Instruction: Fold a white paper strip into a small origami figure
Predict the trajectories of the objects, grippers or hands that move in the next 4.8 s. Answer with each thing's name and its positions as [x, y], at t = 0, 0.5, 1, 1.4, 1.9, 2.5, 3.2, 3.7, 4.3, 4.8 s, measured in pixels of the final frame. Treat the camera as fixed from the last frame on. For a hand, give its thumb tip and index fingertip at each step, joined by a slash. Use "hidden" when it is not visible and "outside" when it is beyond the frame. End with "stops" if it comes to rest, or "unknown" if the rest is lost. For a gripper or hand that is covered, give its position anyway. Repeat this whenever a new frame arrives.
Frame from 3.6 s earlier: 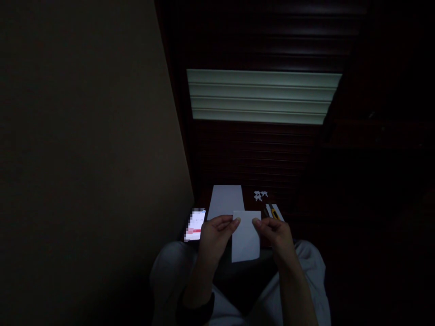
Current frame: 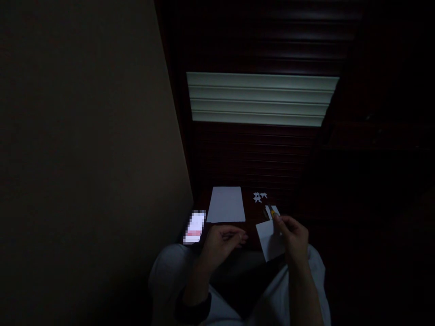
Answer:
small white paper sheet: [270, 240] [245, 230] [247, 239] [247, 240] [245, 228] [245, 221] [245, 228] [248, 239] [246, 234] [240, 221]
left hand: [246, 236]/[248, 234] [237, 225]/[239, 225] [239, 227]/[243, 225] [241, 228]/[245, 227] [243, 227]/[244, 226] [244, 225]/[245, 220] [242, 224]/[237, 209] [244, 228]/[245, 222] [242, 224]/[242, 217] [231, 219]/[227, 214]
right hand: [275, 218]/[273, 222] [277, 218]/[272, 217] [257, 251]/[247, 246] [255, 255]/[247, 246] [256, 236]/[253, 240] [257, 220]/[257, 221] [254, 224]/[253, 220] [255, 225]/[251, 216] [255, 222]/[251, 209] [252, 219]/[253, 222]

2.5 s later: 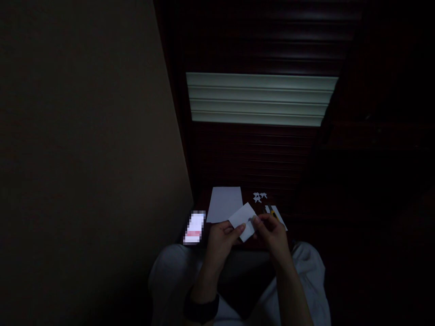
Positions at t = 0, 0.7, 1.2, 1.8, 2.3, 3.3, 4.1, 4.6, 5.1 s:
small white paper sheet: [245, 222] [245, 229] [248, 240] [246, 235] [239, 222] [242, 229] [246, 230] [247, 231] [246, 227]
left hand: [244, 226]/[244, 221] [241, 224]/[236, 210] [243, 228]/[244, 223] [241, 224]/[242, 218] [230, 220]/[227, 214] [236, 220]/[238, 219] [239, 222]/[239, 223] [238, 225]/[239, 231] [239, 222]/[236, 217]
right hand: [257, 220]/[256, 221] [253, 225]/[252, 220] [254, 226]/[250, 216] [255, 223]/[251, 210] [252, 220]/[253, 222] stops

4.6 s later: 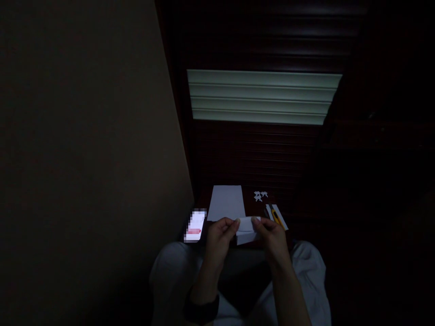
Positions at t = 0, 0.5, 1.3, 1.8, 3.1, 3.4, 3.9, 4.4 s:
small white paper sheet: [247, 229] [246, 225] [245, 230] [243, 235] stops
left hand: [238, 223]/[239, 229] [239, 220]/[236, 216] [244, 223]/[243, 217] [245, 224]/[242, 218] [244, 227]/[246, 221] stops
right hand: [257, 220]/[253, 221] [258, 217]/[253, 218] [256, 220]/[253, 211] [257, 221]/[253, 215] [254, 222]/[249, 220] [254, 222]/[250, 221] [255, 221]/[252, 218] [253, 220]/[254, 217]

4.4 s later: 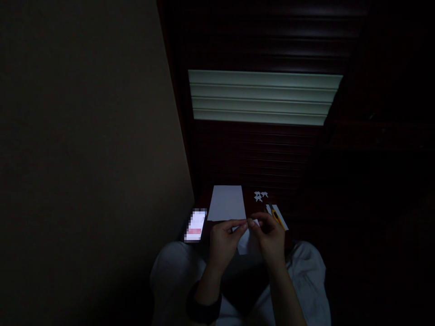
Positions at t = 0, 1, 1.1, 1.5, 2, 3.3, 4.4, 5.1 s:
small white paper sheet: [245, 236] [245, 238] [244, 236] [244, 235] [243, 234] [239, 243] [232, 233] [248, 231]
left hand: [247, 225]/[247, 221] [243, 225]/[243, 222] [242, 224]/[241, 222] [240, 224]/[240, 222] [239, 223]/[238, 220] [241, 224]/[241, 222] [229, 219]/[227, 215] [240, 223]/[242, 224]
right hand: [254, 221]/[254, 217] [253, 219]/[251, 225] [253, 221]/[250, 226] [253, 223]/[250, 228] [252, 225]/[250, 230] [245, 230]/[245, 238] [256, 233]/[252, 236] [261, 218]/[257, 225]

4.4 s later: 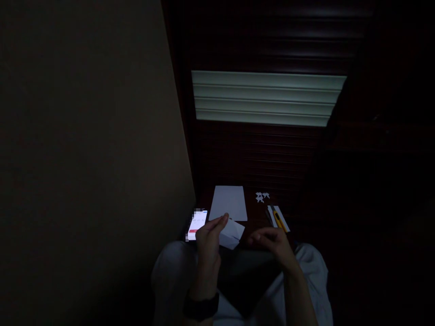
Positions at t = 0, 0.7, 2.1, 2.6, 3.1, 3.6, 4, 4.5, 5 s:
small white paper sheet: [231, 234] [247, 232] [248, 235] [247, 233] [247, 230] [247, 226] [245, 225] [245, 226] [243, 232]
left hand: [229, 220]/[226, 215] [239, 224]/[242, 225] [240, 232]/[239, 235] [240, 231]/[243, 227] [234, 226]/[239, 220] [238, 224]/[237, 215] stops
right hand: [256, 235]/[251, 238] [261, 219]/[257, 226] [258, 233]/[252, 229] [257, 233]/[251, 225] [259, 231]/[254, 231] [248, 235]/[248, 219] [243, 233]/[243, 223] [243, 233]/[240, 233] [248, 226]/[239, 230]

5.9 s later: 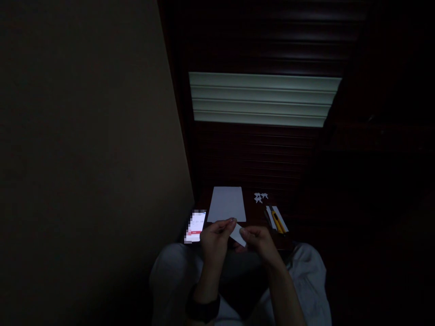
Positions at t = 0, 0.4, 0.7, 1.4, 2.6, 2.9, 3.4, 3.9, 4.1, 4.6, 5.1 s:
small white paper sheet: [238, 235] [240, 238] [238, 239] [240, 223] [246, 221] [243, 222] [239, 222] [242, 226] [246, 224] [243, 225] [247, 233]
left hand: [234, 223]/[233, 220] [238, 225]/[238, 224] [236, 225]/[235, 224] [230, 221]/[230, 217] [239, 224]/[238, 217] [237, 224]/[238, 219] [231, 221]/[230, 215] [244, 230]/[233, 211] [246, 237]/[241, 213] [230, 221]/[232, 221] [235, 221]/[240, 225]
right hand: [244, 231]/[237, 238] [244, 232]/[242, 241] [244, 233]/[243, 245] [244, 224]/[242, 222] [251, 228]/[251, 218] [252, 222]/[249, 219] [253, 224]/[257, 208] [250, 226]/[250, 214] [255, 222]/[255, 213] [255, 224]/[255, 216] [249, 227]/[248, 223]

